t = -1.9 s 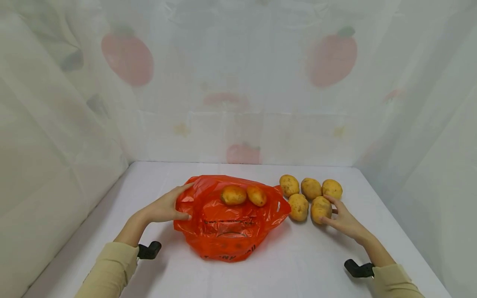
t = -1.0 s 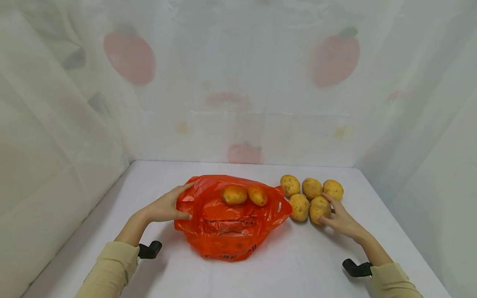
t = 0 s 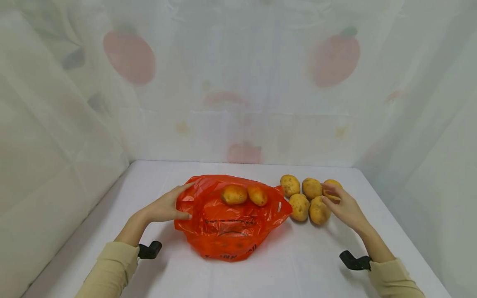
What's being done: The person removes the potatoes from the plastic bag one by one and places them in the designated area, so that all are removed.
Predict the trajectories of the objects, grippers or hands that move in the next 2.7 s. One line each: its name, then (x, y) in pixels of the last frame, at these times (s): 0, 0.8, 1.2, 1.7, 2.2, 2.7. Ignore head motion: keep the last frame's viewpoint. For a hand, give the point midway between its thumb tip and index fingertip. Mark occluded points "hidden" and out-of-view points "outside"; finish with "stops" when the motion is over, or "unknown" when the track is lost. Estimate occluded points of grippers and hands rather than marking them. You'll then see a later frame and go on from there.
right hand: (318, 193) (290, 189) (273, 191) (259, 190) (250, 190) (249, 189)

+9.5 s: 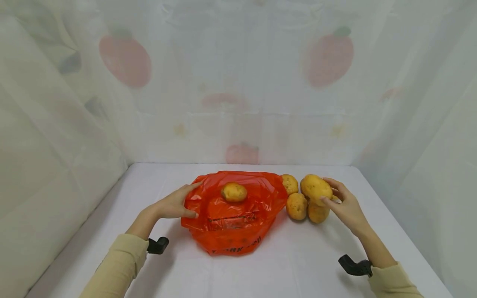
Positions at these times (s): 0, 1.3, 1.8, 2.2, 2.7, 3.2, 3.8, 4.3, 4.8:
oblong yellow potato: (317, 190) (344, 204) (342, 209) stops
right hand: (318, 189) (345, 202) (343, 208) (341, 209) (339, 209) (344, 203) (334, 195) (310, 193) (283, 192)

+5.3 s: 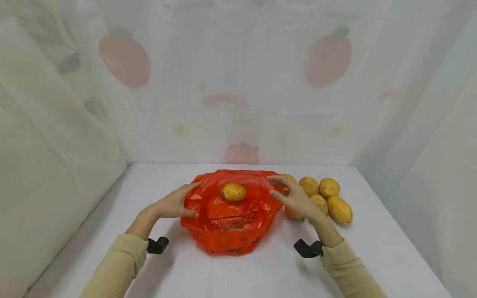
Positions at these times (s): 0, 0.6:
right hand: (263, 187) (249, 181)

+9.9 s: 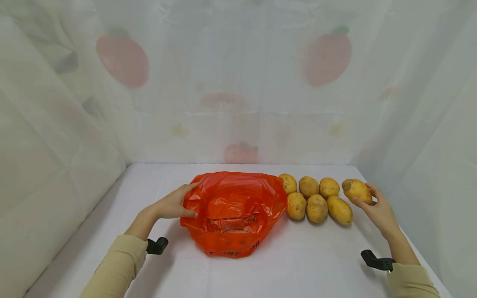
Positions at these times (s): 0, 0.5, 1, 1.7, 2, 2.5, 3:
yellow potato with a dark end: (357, 192) (358, 199) (356, 201) stops
right hand: (357, 191) (358, 198) (355, 200) (354, 200) (354, 200) (355, 199) (356, 196)

